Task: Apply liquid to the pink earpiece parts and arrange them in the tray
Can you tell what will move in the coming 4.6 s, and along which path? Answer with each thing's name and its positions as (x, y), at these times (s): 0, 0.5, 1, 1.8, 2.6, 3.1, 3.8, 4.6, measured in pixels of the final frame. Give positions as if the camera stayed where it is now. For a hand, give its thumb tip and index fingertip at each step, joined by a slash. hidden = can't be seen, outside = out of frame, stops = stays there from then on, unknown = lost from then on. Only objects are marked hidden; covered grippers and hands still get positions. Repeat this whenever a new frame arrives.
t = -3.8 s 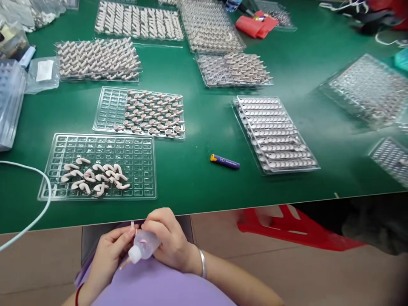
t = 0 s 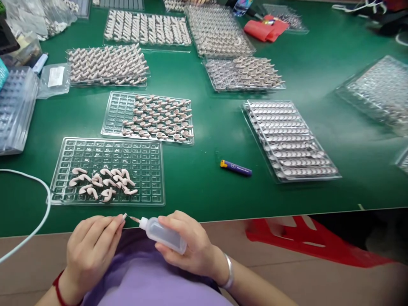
translucent squeeze bottle with needle tip: (163, 235) (163, 234) (165, 246) (145, 253) (195, 214) (198, 203) (198, 201) (166, 234)
pink earpiece part: (124, 218) (124, 218) (128, 237) (135, 233) (136, 175) (124, 110) (129, 114) (129, 114)
pink earpiece part: (129, 182) (129, 182) (129, 182) (129, 182) (129, 182) (129, 182) (132, 180) (124, 218)
left hand: (116, 224)/(123, 220) (116, 223)/(122, 219) (127, 243)/(130, 235) (138, 236)/(141, 242) (135, 181)/(134, 178) (125, 110)/(126, 114) (131, 176)/(126, 179) (108, 231)/(123, 220)
right hand: (161, 243)/(158, 220) (161, 242)/(157, 220) (157, 246)/(156, 223) (149, 240)/(142, 236) (174, 215)/(184, 204) (179, 203)/(190, 194) (179, 202)/(189, 193) (164, 246)/(165, 222)

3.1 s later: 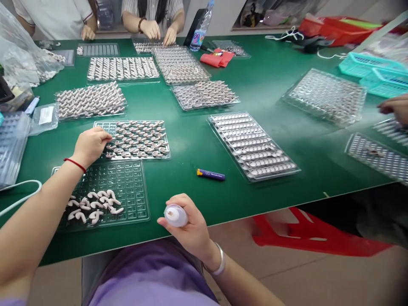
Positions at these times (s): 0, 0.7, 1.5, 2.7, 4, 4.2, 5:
translucent squeeze bottle with needle tip: (176, 216) (176, 214) (151, 250) (150, 252) (135, 273) (135, 272) (174, 227)
pink earpiece part: (115, 201) (117, 202) (113, 240) (113, 239) (124, 254) (124, 253) (118, 259)
left hand: (110, 139)/(112, 142) (117, 198)/(114, 201) (100, 255)/(113, 242) (105, 251)/(113, 241) (129, 256)/(134, 262) (129, 255)/(135, 261) (116, 264)/(120, 259)
right hand: (161, 218)/(168, 208) (160, 217)/(168, 207) (151, 263)/(148, 238) (151, 263)/(146, 241) (140, 261)/(128, 253) (139, 261)/(128, 253) (157, 238)/(164, 221)

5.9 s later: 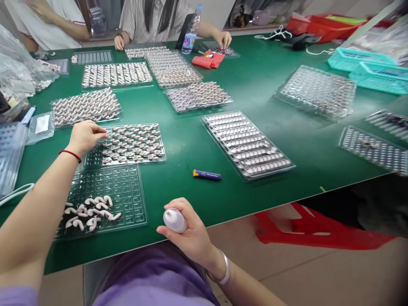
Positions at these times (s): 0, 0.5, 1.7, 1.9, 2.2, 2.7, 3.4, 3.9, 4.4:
translucent squeeze bottle with needle tip: (175, 220) (175, 220) (170, 218) (171, 217) (158, 238) (150, 258) (149, 258) (146, 250) (139, 269)
pink earpiece part: (108, 200) (108, 200) (108, 202) (108, 200) (111, 240) (111, 246) (112, 247) (120, 250) (129, 254)
left hand: (107, 135)/(106, 134) (110, 138)/(108, 139) (106, 201)/(107, 206) (108, 199)/(107, 203) (106, 250)/(117, 238) (108, 259)/(116, 242) (108, 259)/(115, 243) unknown
right hand: (159, 226)/(166, 213) (160, 225)/(165, 212) (163, 224)/(164, 206) (163, 224)/(167, 206) (154, 251)/(157, 226) (149, 269)/(140, 242) (149, 269)/(139, 243) (144, 259)/(142, 233) (144, 260)/(138, 255)

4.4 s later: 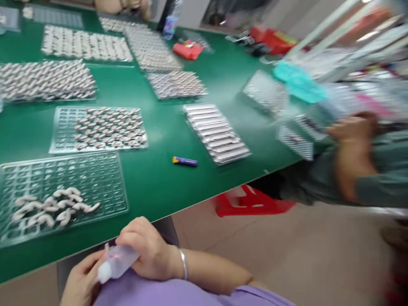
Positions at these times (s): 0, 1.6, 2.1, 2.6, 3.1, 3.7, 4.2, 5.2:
translucent squeeze bottle with needle tip: (119, 261) (119, 264) (158, 216) (161, 204) (163, 203) (162, 203) (152, 206) (131, 251)
pink earpiece part: (106, 248) (107, 252) (104, 257) (77, 124) (79, 113) (83, 120) stops
pink earpiece part: (73, 191) (73, 191) (73, 191) (73, 191) (73, 191) (70, 196) (67, 204) (88, 246)
right hand: (123, 251)/(117, 247) (123, 250)/(116, 251) (141, 228)/(151, 210) (146, 211)/(155, 197) (147, 210)/(156, 197) (146, 212)/(156, 196) (144, 218)/(151, 197) (132, 260)/(123, 236)

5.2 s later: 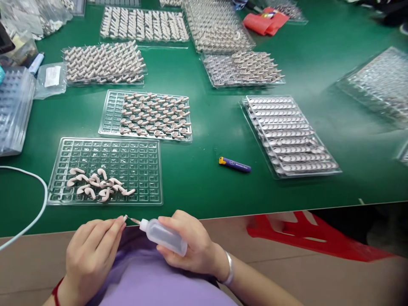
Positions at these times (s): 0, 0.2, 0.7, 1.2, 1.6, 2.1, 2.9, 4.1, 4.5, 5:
translucent squeeze bottle with needle tip: (164, 236) (164, 236) (172, 241) (147, 255) (147, 254) (147, 252) (192, 225) (201, 204) (194, 201) (178, 205)
pink earpiece part: (124, 219) (124, 219) (124, 235) (133, 232) (134, 232) (135, 230) (133, 231) (114, 89) (123, 92) (123, 92)
left hand: (117, 226)/(124, 220) (117, 227)/(124, 221) (122, 241)/(126, 232) (136, 236)/(139, 241) (139, 235)/(141, 239) (142, 234)/(141, 237) (128, 237)/(134, 233) (109, 90)/(114, 92) (129, 166)/(125, 167) (125, 194)/(128, 193)
right hand: (162, 244)/(159, 220) (162, 245)/(159, 220) (159, 241)/(160, 219) (149, 235)/(141, 235) (148, 236)/(143, 236) (149, 234)/(144, 235) (168, 226)/(180, 214) (179, 202)/(190, 195) (179, 206)/(190, 190) (174, 218)/(182, 194)

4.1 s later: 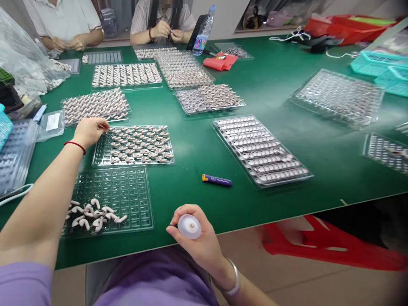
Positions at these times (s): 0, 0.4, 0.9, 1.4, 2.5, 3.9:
translucent squeeze bottle with needle tip: (189, 226) (183, 223) (169, 229) (165, 239) (154, 257) (144, 281)
pink earpiece part: (121, 219) (121, 219) (122, 218) (117, 240) (117, 242) (133, 260)
left hand: (104, 129)/(109, 129) (122, 194)/(119, 196) (119, 223)/(122, 221) (105, 246)/(116, 239) (111, 253)/(116, 244) (136, 268)/(142, 271)
right hand: (170, 226)/(178, 218) (169, 230)/(178, 213) (166, 243)/(171, 218) (162, 254)/(163, 229) (153, 269)/(149, 245) (148, 266)/(139, 263)

